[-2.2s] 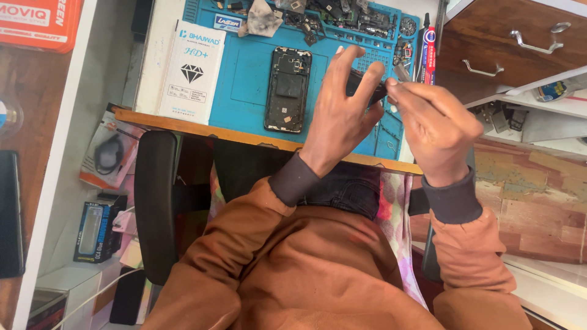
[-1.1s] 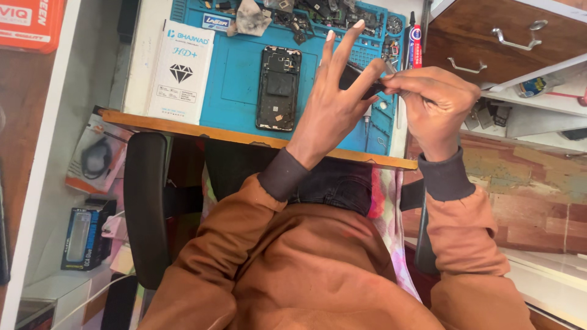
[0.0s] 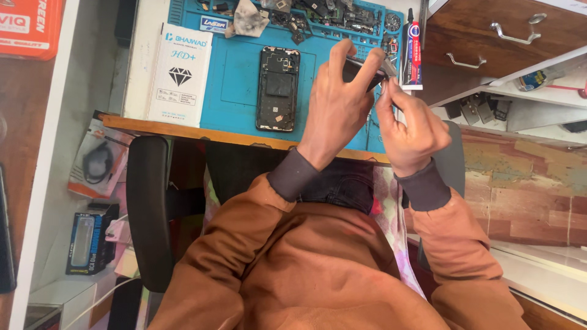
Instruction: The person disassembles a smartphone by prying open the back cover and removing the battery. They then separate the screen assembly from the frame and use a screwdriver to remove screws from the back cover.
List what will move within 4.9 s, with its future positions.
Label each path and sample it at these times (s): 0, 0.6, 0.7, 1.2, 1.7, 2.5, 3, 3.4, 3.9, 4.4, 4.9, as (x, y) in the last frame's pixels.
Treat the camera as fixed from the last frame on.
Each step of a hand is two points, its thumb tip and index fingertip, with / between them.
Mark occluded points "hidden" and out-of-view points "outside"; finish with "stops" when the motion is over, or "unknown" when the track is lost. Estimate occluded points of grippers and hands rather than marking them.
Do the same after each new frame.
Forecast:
black phone display panel: (360, 75) (350, 80) (350, 80) (348, 78) (345, 76) (352, 82) (355, 88) stops
black and silver phone mid-frame: (361, 67) (351, 70) (353, 70) (352, 68) (347, 66) (354, 74) (361, 75) (359, 71) (356, 75) (355, 74) (361, 75)
thin metal pry blade: (389, 69) (382, 68) (383, 66) (383, 68) (382, 71) (382, 77) (379, 75) (386, 69) stops
left hand: (367, 88)/(379, 51) (366, 86)/(373, 53) (365, 89)/(373, 54) (365, 88)/(373, 53) (361, 83)/(369, 53) (364, 98)/(370, 59) (363, 97)/(349, 63) (366, 100)/(336, 53) (363, 103)/(336, 58) (363, 102)/(336, 57) (365, 99)/(350, 57)
right hand: (387, 85)/(395, 82) (387, 80)/(390, 78) (389, 80)/(391, 78) (392, 80)/(392, 71) (390, 80)/(387, 69) (401, 70)/(389, 70) (388, 79)/(382, 68) (392, 83)/(391, 74) (387, 81)/(378, 74) (384, 75)/(379, 71) (382, 80)/(382, 74)

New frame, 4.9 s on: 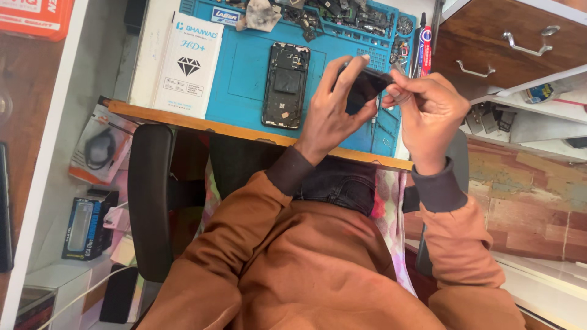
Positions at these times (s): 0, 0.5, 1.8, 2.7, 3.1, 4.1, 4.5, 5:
black phone display panel: (363, 89) (355, 85) (362, 94) (332, 101) (338, 90) (332, 89) (338, 87) (340, 83)
thin metal pry blade: (396, 71) (400, 75) hidden (354, 103) (357, 89) (347, 110) (351, 107) (352, 105)
left hand: (374, 101)/(363, 57) (359, 93)/(372, 75) (379, 104)/(379, 85) (348, 93)/(340, 77) (352, 77)/(353, 49) (346, 82)/(352, 49) (359, 75)/(358, 50) (357, 75)/(359, 44)
right hand: (393, 81)/(393, 76) (388, 92)/(390, 89) (379, 116)/(382, 115) (357, 114)/(358, 108) (357, 98)/(358, 98) (348, 109)/(351, 113) (350, 105)/(356, 111) (351, 105)/(354, 113)

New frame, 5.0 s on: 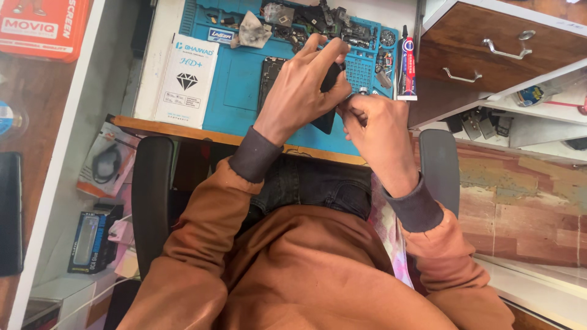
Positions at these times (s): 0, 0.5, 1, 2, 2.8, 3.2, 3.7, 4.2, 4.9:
black phone display panel: (328, 87) (324, 87) (319, 89) (313, 79) (316, 81) (315, 76) (314, 80) (312, 79) (300, 82)
thin metal pry blade: (341, 107) (336, 106) (333, 100) hidden hidden hidden hidden hidden (320, 133)
left hand: (344, 79)/(343, 51) (338, 78)/(336, 46) (331, 76)/(337, 55) (325, 82)/(315, 65) (326, 81)/(328, 65) (325, 78)/(328, 63) (324, 76)/(327, 53) (318, 78)/(318, 52) (315, 100)/(295, 34)
right hand: (340, 108)/(344, 114) (337, 109)/(343, 109) (336, 112)/(340, 111) (326, 118)/(329, 109) (318, 128)/(327, 129) (325, 129)/(329, 132) (328, 126)/(326, 122) (321, 131)/(330, 134) (327, 134)/(322, 130)

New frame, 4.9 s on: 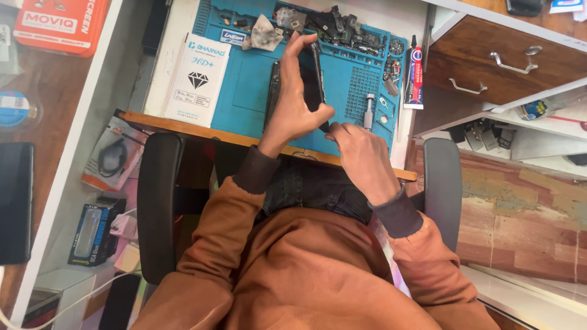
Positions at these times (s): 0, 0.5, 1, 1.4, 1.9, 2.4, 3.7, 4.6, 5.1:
black phone display panel: (311, 84) (316, 83) (321, 83) (316, 81) (314, 84) (325, 88) (336, 93) (347, 87) (337, 102)
black and silver phone mid-frame: (320, 81) (323, 83) (327, 83) (324, 83) (324, 87) (336, 91) (345, 94) (359, 87) (345, 107)
thin metal pry blade: (328, 136) (327, 134) (325, 133) (324, 132) (395, 88) (386, 88) stops
left hand: (324, 103)/(309, 37) (327, 101)/(313, 40) (330, 102)/(322, 40) (319, 103)/(308, 37) (321, 106)/(313, 31) (335, 112)/(314, 31) (332, 137)/(338, 83) (328, 126)/(347, 84) (335, 139)/(329, 79)
right hand: (335, 136)/(330, 132) (337, 141)/(328, 137) (335, 140)/(326, 134) (333, 140)/(334, 140) (397, 93)/(396, 86) (339, 108)/(340, 71) (328, 128)/(340, 96) (340, 116)/(347, 110) (334, 131)/(353, 128)

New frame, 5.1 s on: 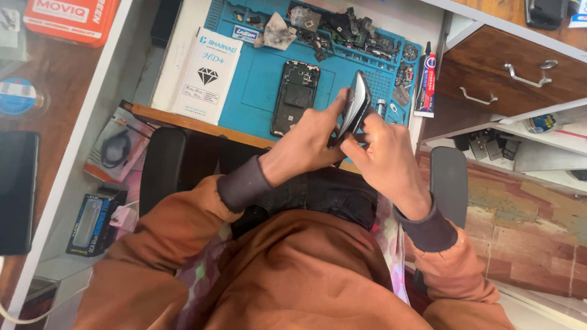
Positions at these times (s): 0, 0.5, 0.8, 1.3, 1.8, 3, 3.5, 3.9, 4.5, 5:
black phone display panel: (352, 108) (337, 114) (335, 114) (338, 114) (344, 110) (336, 110) (324, 116) (316, 122) (328, 103) (331, 105)
black and silver phone mid-frame: (360, 114) (346, 121) (344, 121) (347, 126) (352, 122) (357, 126) (361, 131) (360, 130) (352, 116) (363, 120)
left hand: (347, 145)/(346, 85) (331, 151)/(326, 91) (328, 152)/(325, 93) (330, 149)/(330, 91) (337, 139)/(329, 72) (331, 133)/(330, 91) (324, 132)/(324, 105) (316, 127)/(321, 110) (337, 107)/(331, 80) (339, 111)/(337, 91)
right hand: (348, 137)/(366, 136) (336, 147)/(348, 138) (335, 147)/(346, 137) (343, 142)/(352, 135) (346, 137)/(349, 132) (364, 144)/(361, 130) (374, 145)/(369, 128) (374, 140)/(370, 132) (348, 127)/(350, 115) (373, 115)/(366, 108)

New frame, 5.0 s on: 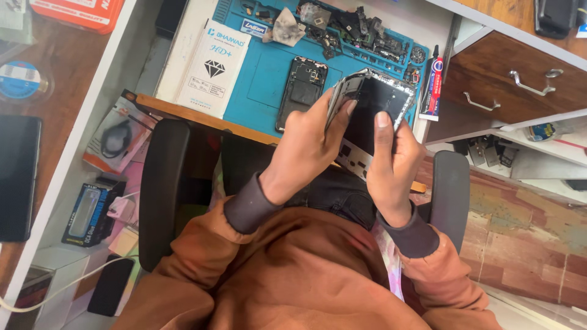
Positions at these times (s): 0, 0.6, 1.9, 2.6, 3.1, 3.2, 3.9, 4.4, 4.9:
black phone display panel: (341, 105) (324, 125) (321, 127) (310, 128) (311, 130) (312, 130) (342, 144) (357, 178) (368, 187)
black and silver phone mid-frame: (372, 121) (379, 129) (376, 131) (363, 118) (357, 118) (355, 118) (341, 135) (330, 147) (291, 180)
left hand: (349, 112)/(348, 91) (338, 109)/(339, 106) (329, 101)/(340, 83) (310, 92)/(335, 55) (302, 102)/(327, 58) (286, 95)/(324, 59) (331, 121)/(316, 69) (323, 162)/(335, 133) (256, 124)/(266, 148)
right hand: (384, 117)/(375, 109) (397, 116)/(384, 131) (391, 115)/(379, 125) (384, 115)/(405, 82) (367, 123)/(369, 106) (357, 129)/(364, 107) (348, 154)/(335, 136) (342, 169)/(346, 153) (375, 161)/(373, 166)

